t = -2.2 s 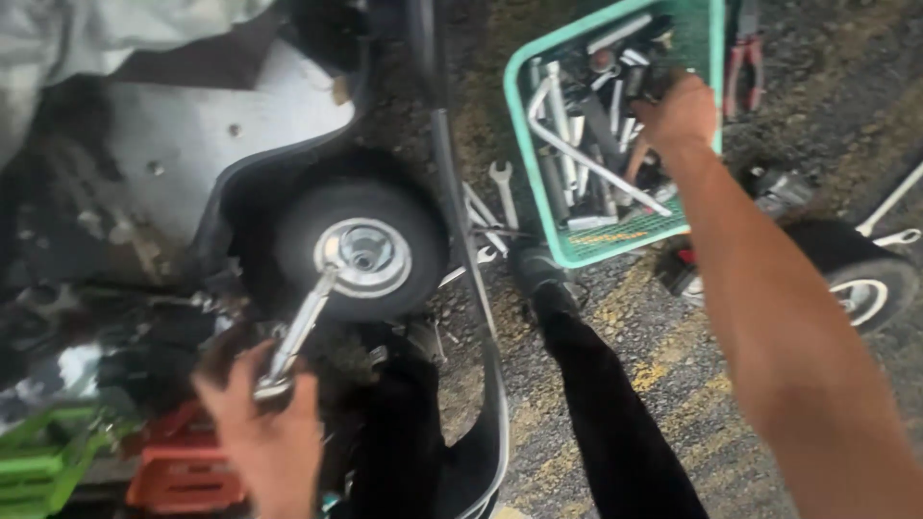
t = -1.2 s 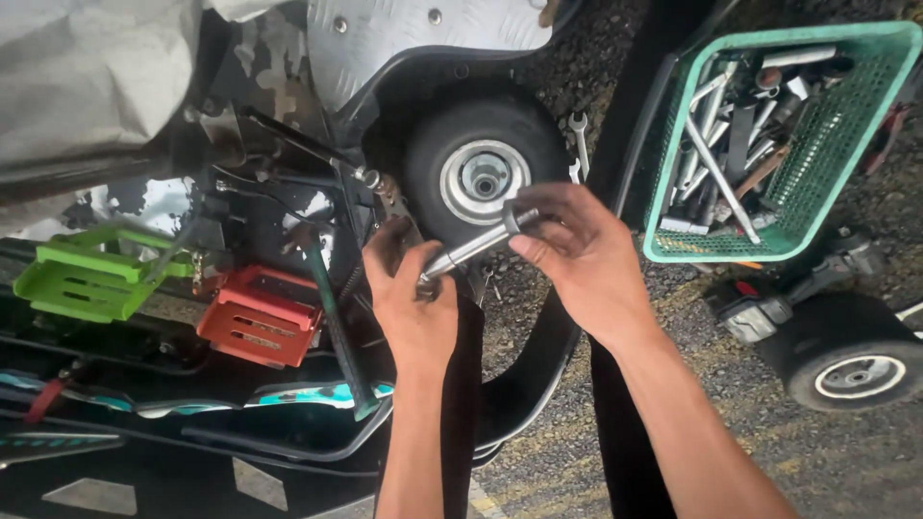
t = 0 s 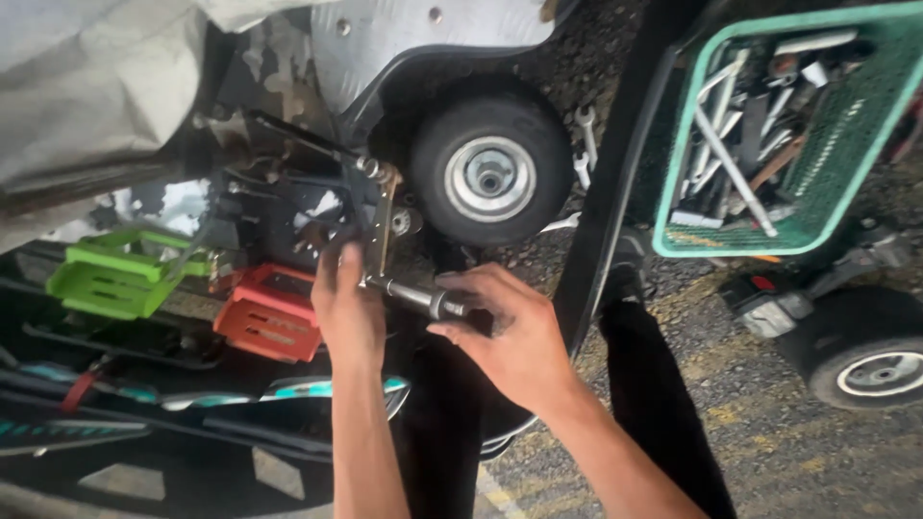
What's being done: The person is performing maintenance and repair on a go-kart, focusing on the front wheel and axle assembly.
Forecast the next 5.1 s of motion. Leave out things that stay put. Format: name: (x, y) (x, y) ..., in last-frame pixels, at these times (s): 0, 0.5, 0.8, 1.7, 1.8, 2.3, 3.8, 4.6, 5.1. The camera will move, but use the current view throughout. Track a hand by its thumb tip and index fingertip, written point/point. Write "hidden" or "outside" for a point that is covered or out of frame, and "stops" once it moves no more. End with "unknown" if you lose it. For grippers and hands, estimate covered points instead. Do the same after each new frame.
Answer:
metal stub axle with steering arm: (398, 290) (410, 288) (412, 283) (408, 292) (406, 293) (405, 293) (276, 232) stops
small dark wheel bearing: (438, 304) (466, 296) (477, 291) (481, 295) (479, 298) (474, 298) (667, 199) stops
black kart wheel with silver rim: (490, 167) (490, 167) (490, 167) (490, 167) (490, 167) (490, 167) (480, 154) (461, 204) (476, 184)
left hand: (353, 251)/(353, 229) (374, 258)/(372, 235) (371, 258)/(367, 235) (374, 266)/(357, 239) (376, 267)/(359, 241) (374, 265)/(357, 238) (407, 306)/(406, 288) (433, 234)/(451, 255) (437, 243)/(436, 237)
right hand: (436, 334)/(444, 282) (450, 317)/(466, 281) (465, 314)/(465, 275) (470, 303)/(466, 288) (464, 301)/(463, 291) (456, 317)/(460, 282) (467, 227)/(467, 201) (451, 287)/(460, 226) (447, 268)/(467, 212)

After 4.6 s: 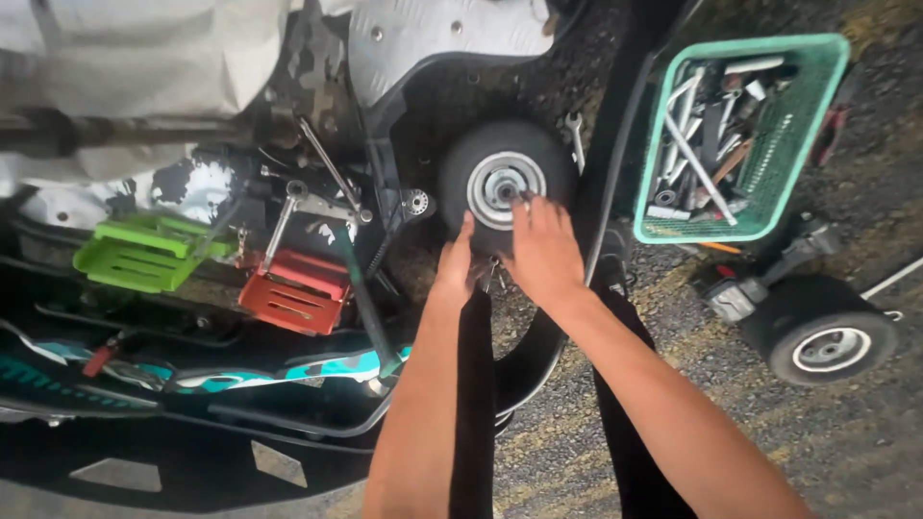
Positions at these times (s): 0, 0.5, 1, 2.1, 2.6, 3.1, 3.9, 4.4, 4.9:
black kart wheel with silver rim: (506, 185) (519, 169) (495, 177) (468, 393) (469, 400) (461, 441) outside outside outside
left hand: (467, 218)/(476, 242) (475, 224)/(468, 222) (443, 221)/(432, 212) (414, 436)/(440, 394) (421, 447)/(446, 403) (401, 485)/(436, 434) outside outside outside
right hand: (505, 253)/(517, 198) (487, 245)/(508, 194) (475, 233)/(514, 196) unknown

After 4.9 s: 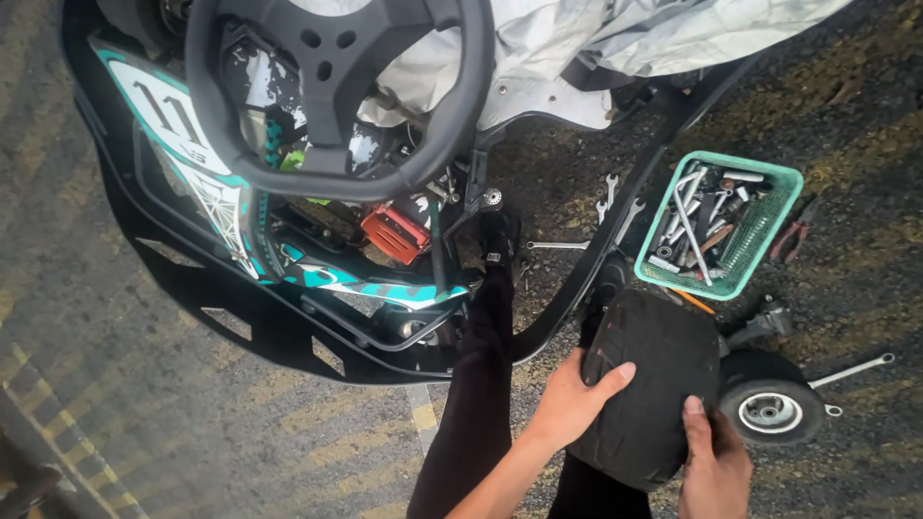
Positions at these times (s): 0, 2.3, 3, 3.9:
black kart wheel with silver rim: (646, 389) hidden (667, 355) (617, 330)
dark-handled screwdriver: hidden hidden (729, 325) (657, 293)

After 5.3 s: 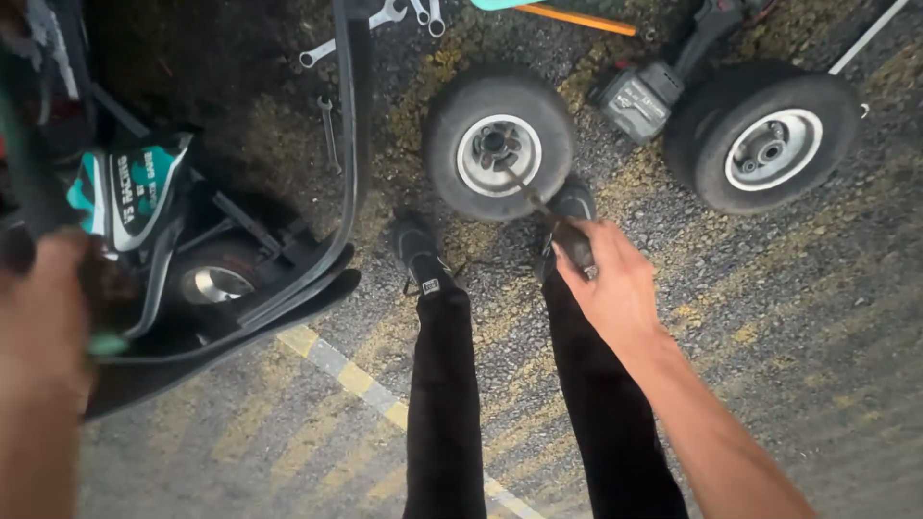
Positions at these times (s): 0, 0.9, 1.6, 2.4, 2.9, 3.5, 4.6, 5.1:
black kart wheel with silver rim: (499, 146) (508, 168) (513, 161) (804, 212) (773, 213) (773, 213) (913, 229) (913, 229)
claw hammer with green and black handle: (36, 173) (420, 331) (438, 337) (582, 277) (706, 283) (749, 253) (764, 242) (757, 254)
dark-handled screwdriver: (555, 223) (598, 184) (572, 164) outside (885, 254) (880, 256) outside outside
left hand: (79, 243)/(84, 254) (476, 424)/(464, 424) (486, 434)/(471, 418) (590, 400)/(574, 375) (719, 389)/(700, 380) (755, 344)/(741, 346) (757, 328)/(742, 330) (745, 344)/(735, 305)
right hand: (559, 256)/(577, 229) (571, 176)/(613, 145) (542, 173)/(593, 142) (852, 243)/(901, 242) (805, 243)/(838, 258) (800, 245)/(838, 262) (892, 297)/(915, 290) (863, 266)/(891, 256)

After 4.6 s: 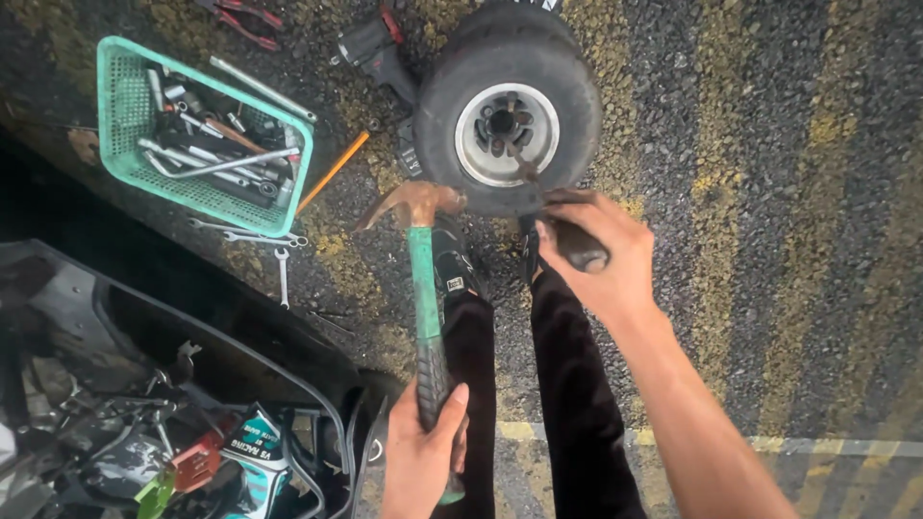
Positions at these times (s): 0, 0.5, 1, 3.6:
claw hammer with green and black handle: (425, 310) (442, 308) (464, 352) hidden
dark-handled screwdriver: (555, 216) (515, 215) (516, 206) (566, 166)
left hand: (465, 391)/(456, 405) (467, 411)/(449, 377) (484, 424)/(452, 406) unknown
right hand: (545, 234)/(552, 209) (506, 230)/(508, 202) (497, 242)/(508, 203) (551, 163)/(553, 158)

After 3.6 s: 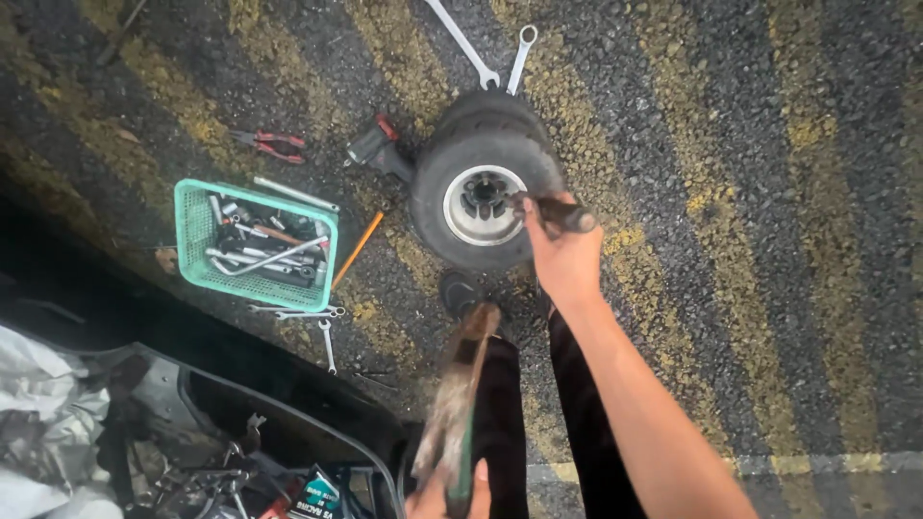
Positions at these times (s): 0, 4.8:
dark-handled screwdriver: (545, 209) (572, 267)
right hand: (530, 207)/(534, 203) (552, 280)/(569, 284)

